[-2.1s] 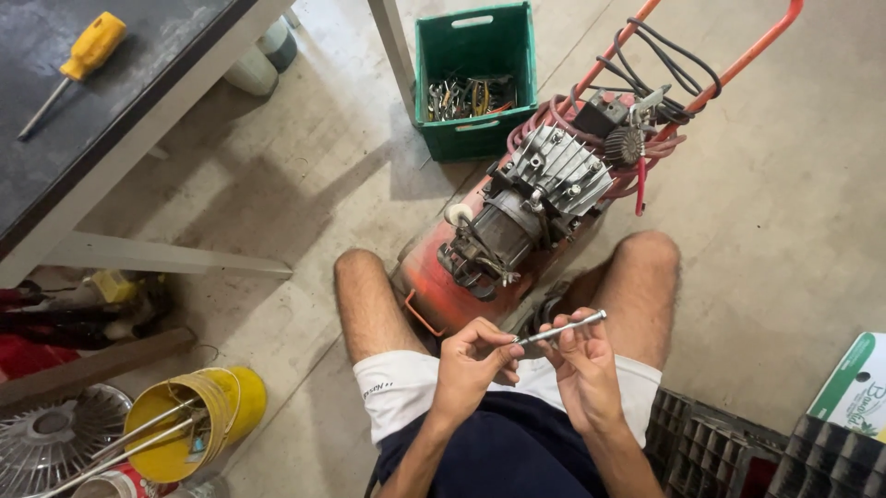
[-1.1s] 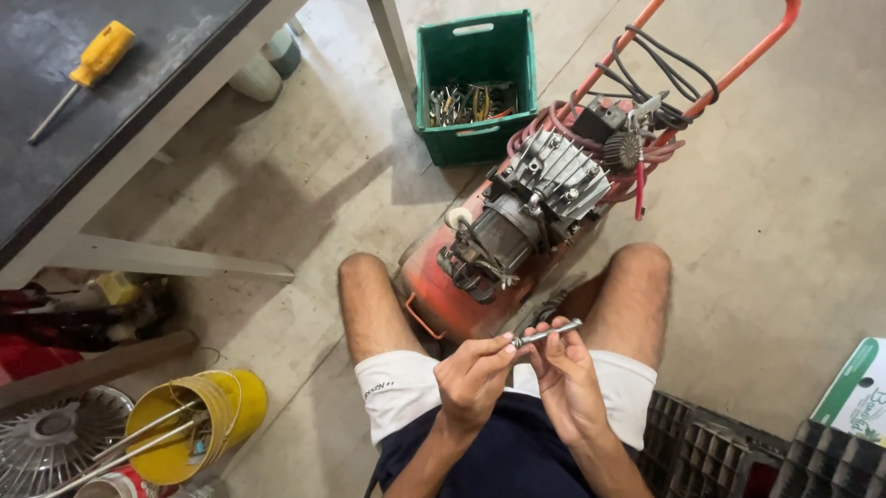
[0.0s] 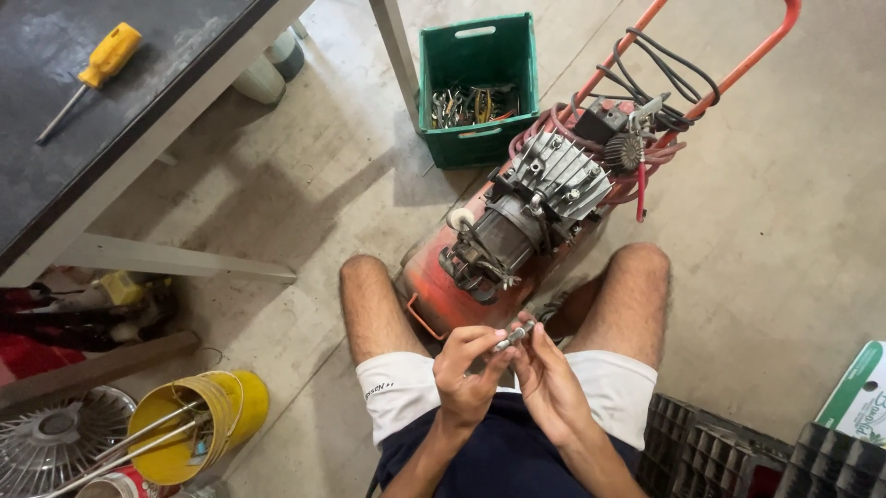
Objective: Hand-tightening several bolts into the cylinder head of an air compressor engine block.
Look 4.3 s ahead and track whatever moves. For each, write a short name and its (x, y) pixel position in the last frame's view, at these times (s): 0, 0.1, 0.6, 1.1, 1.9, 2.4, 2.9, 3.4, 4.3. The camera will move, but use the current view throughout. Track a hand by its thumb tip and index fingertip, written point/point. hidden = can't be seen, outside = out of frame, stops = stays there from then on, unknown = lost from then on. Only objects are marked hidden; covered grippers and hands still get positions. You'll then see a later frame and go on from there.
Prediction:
long steel bolt: (514, 338) (504, 339) (481, 354) (562, 181) (548, 139) (536, 140) stops
left hand: (517, 350)/(501, 332) (519, 345)/(508, 327) (516, 355)/(521, 334) (546, 263)/(501, 203) (591, 209)/(518, 143) stops
right hand: (541, 331)/(522, 317) (536, 338)/(520, 319) (525, 352)/(511, 336) (592, 182)/(589, 157) (558, 135)/(553, 126) (547, 152)/(546, 144) (550, 144)/(551, 139) (535, 135)/(567, 134) (547, 144)/(561, 133)

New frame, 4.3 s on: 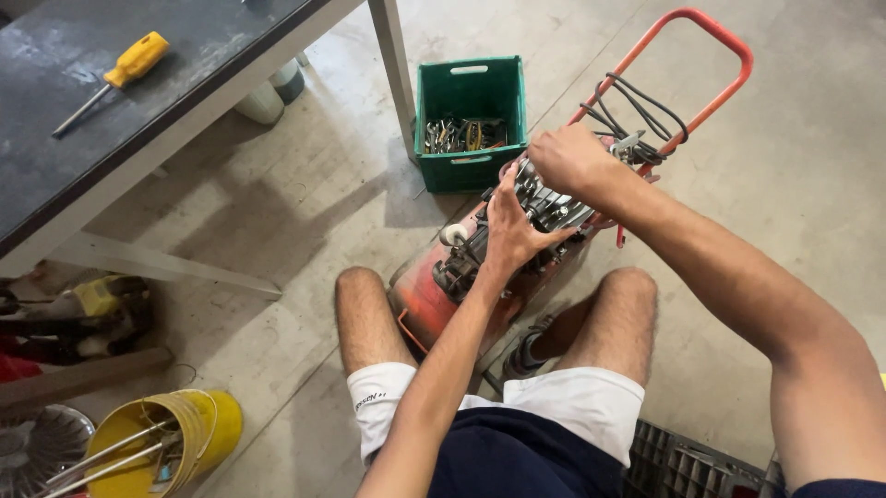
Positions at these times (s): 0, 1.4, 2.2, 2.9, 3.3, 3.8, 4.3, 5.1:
left hand: (579, 230)/(516, 160) (578, 230)/(517, 162) (574, 232)/(516, 165) (576, 231)/(515, 165) (575, 231)/(515, 164) (575, 232)/(516, 164) (576, 232)/(518, 163) (578, 220)/(561, 215)
right hand: (539, 167)/(552, 158) (522, 175)/(539, 175) (538, 184)/(540, 177) (537, 186)/(531, 179) (534, 185)/(538, 177) (527, 184)/(538, 177) (528, 173)/(543, 171) (585, 197)/(591, 193)

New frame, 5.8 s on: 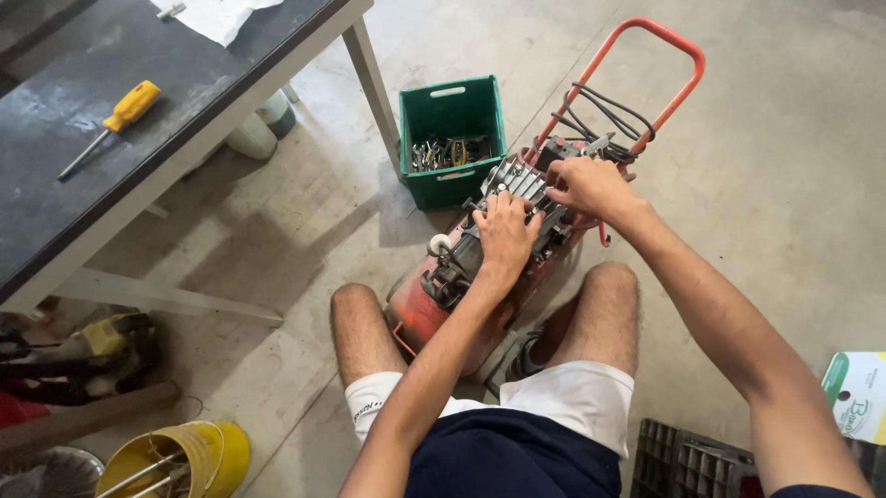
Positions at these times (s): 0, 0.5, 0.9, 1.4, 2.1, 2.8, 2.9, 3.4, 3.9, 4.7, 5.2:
steel head bolt: (551, 183) (551, 185) (549, 188) (550, 185) (557, 194) (557, 194) (557, 194) (557, 194) (545, 188) (542, 184) (530, 192)
left hand: (541, 217)/(528, 212) (540, 217)/(532, 216) (513, 206)/(503, 196) (521, 242)/(485, 197) (521, 194)/(504, 164) (520, 194)/(504, 163) (521, 194)/(504, 163) (517, 191)/(496, 161) (548, 233)/(526, 169) stops
right hand: (553, 193)/(561, 186) (553, 194)/(560, 189) (551, 197)/(563, 188) (551, 193)/(560, 182) (533, 236)/(568, 184) (535, 237)/(568, 185) (535, 236)/(568, 185) (548, 241)/(571, 179) (553, 193)/(553, 190) (546, 196)/(554, 186) (539, 214)/(537, 203)

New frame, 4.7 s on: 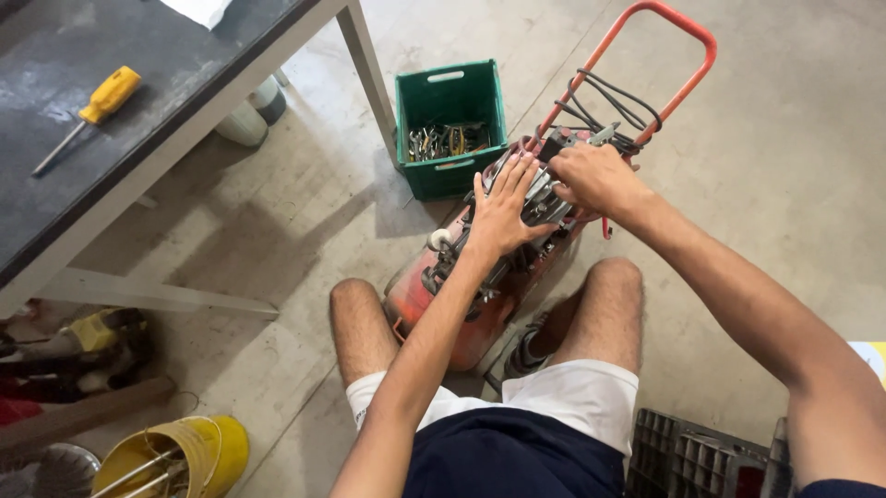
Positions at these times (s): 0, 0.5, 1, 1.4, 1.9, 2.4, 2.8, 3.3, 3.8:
left hand: (557, 230)/(538, 162) (556, 230)/(538, 162) (545, 247)/(507, 174) (444, 303)/(432, 290) (461, 300)/(418, 274) (450, 318)/(472, 325) (420, 294)/(440, 296) (463, 304)/(478, 310) (477, 345)/(468, 335)
right hand: (558, 191)/(566, 181) (551, 210)/(549, 199) (557, 205)/(561, 187) (520, 195)/(526, 164) (488, 182)/(489, 155) (485, 178)/(488, 161) (485, 175)/(497, 167) (488, 172)/(500, 167) (496, 177)/(508, 164)

